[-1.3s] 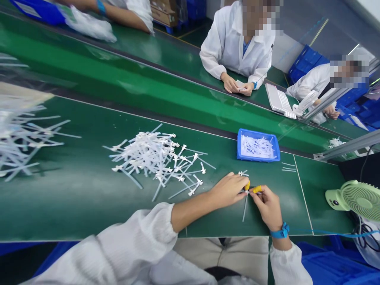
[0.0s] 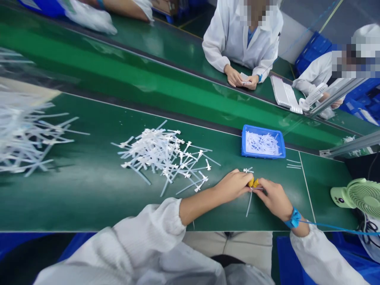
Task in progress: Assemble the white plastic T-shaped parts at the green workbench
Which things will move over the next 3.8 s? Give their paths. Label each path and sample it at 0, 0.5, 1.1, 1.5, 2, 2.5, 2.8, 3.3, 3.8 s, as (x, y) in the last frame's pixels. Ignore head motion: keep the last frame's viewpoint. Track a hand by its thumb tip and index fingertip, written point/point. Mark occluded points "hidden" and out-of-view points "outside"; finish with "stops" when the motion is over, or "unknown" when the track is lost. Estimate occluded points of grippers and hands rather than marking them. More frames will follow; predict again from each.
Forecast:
white T-shaped connector with clear tubes: (252, 192) (252, 191) (251, 192) (251, 189) (252, 185) (254, 183) (257, 177) (248, 184) (277, 179)
white T-shaped connector with clear tubes: (248, 170) (248, 170) (248, 170) (248, 170) (248, 170) (248, 170) (248, 170) (242, 177) (275, 174)
small bunch of white connectors with tubes: hidden hidden hidden hidden hidden (202, 184) (203, 182) (209, 187) (251, 198)
left hand: (251, 189)/(248, 186) (250, 188)/(247, 186) (250, 188)/(248, 185) (248, 186)/(248, 185) (248, 185)/(248, 183) (246, 184)/(251, 175) (206, 184)/(209, 169) (209, 189)/(213, 178) (253, 207)/(259, 195)
right hand: (254, 188)/(256, 192) (253, 187)/(255, 196) (253, 188)/(254, 194) (258, 187)/(256, 189) (260, 188)/(259, 181) (258, 184)/(254, 183) (259, 176)/(257, 172) (239, 172)/(240, 172) (274, 171)/(273, 172)

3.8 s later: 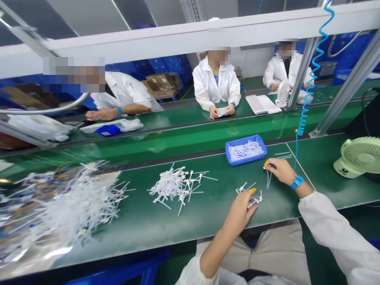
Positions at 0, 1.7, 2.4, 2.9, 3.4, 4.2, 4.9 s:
white T-shaped connector with clear tubes: (271, 173) (282, 169) stops
white T-shaped connector with clear tubes: hidden hidden (235, 184) (231, 177) (241, 180) (247, 177) (248, 178)
white T-shaped connector with clear tubes: hidden hidden (242, 183) (246, 168) (245, 173) (251, 188) (251, 188)
small bunch of white connectors with tubes: (251, 198) (235, 206) stops
left hand: (255, 205)/(256, 193) (254, 178)/(258, 170) (234, 186)/(235, 185) (230, 181)/(230, 181) (240, 185)/(241, 184) (242, 179)/(248, 180) (245, 184)/(248, 185)
right hand: (266, 168)/(265, 169) (240, 170)/(238, 169) (243, 186)/(242, 184) (250, 170)/(246, 172) (249, 174)/(242, 173) (245, 154)/(242, 153) (244, 156)/(244, 155)

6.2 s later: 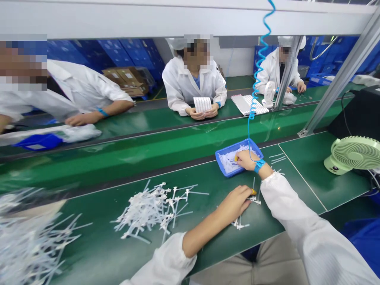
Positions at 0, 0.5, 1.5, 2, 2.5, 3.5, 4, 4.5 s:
short clear plastic tube: hidden hidden hidden hidden hidden (238, 154) (258, 176) (254, 189)
left hand: (249, 201)/(254, 197) (254, 205)/(269, 206) (255, 204)/(252, 197) unknown
right hand: (237, 163)/(235, 162) (237, 164)/(235, 163) (239, 163)/(236, 164) (239, 163)/(237, 165) (238, 166)/(234, 165) (238, 153)/(238, 153) (258, 176)/(258, 175) (253, 189)/(255, 190)

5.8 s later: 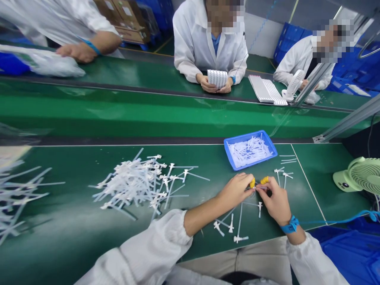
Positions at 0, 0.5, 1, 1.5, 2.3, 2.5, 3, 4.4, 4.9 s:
white T-shaped connector with clear tubes: (254, 188) (258, 188) hidden hidden (256, 188) (254, 188) (254, 189) (247, 184) (251, 185)
left hand: (253, 188)/(250, 189) (257, 190)/(253, 189) (261, 190)/(257, 191) (257, 189)/(254, 189) (255, 187)/(250, 187) stops

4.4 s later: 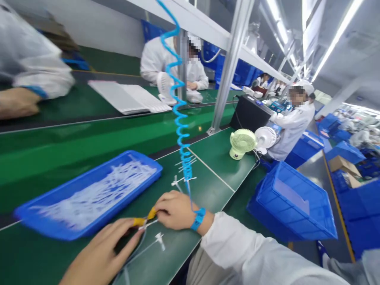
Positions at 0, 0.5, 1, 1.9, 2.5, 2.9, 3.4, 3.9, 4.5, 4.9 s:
white T-shaped connector with clear tubes: (143, 227) (142, 227) (140, 226) (141, 226) (136, 227) (164, 189) stops
white T-shaped connector with clear tubes: (160, 239) (160, 239) (160, 239) (160, 239) (160, 239) (160, 239) (157, 240) (139, 222) (160, 236) (160, 236)
short clear plastic tube: (151, 222) (151, 215) (151, 207) (144, 223) (140, 222) hidden hidden hidden hidden hidden
short clear plastic tube: hidden hidden hidden hidden hidden (190, 200) (175, 216) (173, 219) (164, 232) (164, 232)

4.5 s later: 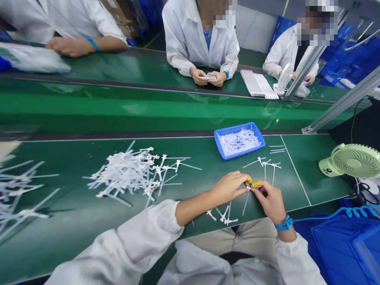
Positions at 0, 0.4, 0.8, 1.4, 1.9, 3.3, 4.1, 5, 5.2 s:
white T-shaped connector with clear tubes: (249, 188) (249, 188) (248, 188) (248, 189) (250, 187) (252, 186) (259, 190) (267, 217) (265, 204)
short clear plastic tube: (252, 188) (252, 187) (252, 188) hidden hidden hidden (265, 189) hidden hidden
left hand: (249, 190)/(249, 186) (248, 189)/(248, 186) (248, 187)/(245, 186) (248, 188)/(244, 187) (248, 188)/(248, 185) (250, 188)/(249, 184) (262, 195)/(258, 190) (267, 223)/(272, 225) (264, 207)/(267, 208)
right hand: (252, 188)/(252, 189) (252, 188)/(253, 191) (251, 188)/(251, 192) (250, 188)/(251, 188) (251, 187)/(250, 188) (251, 185)/(255, 191) (269, 202)/(264, 194) (276, 222)/(270, 222) (272, 209)/(267, 209)

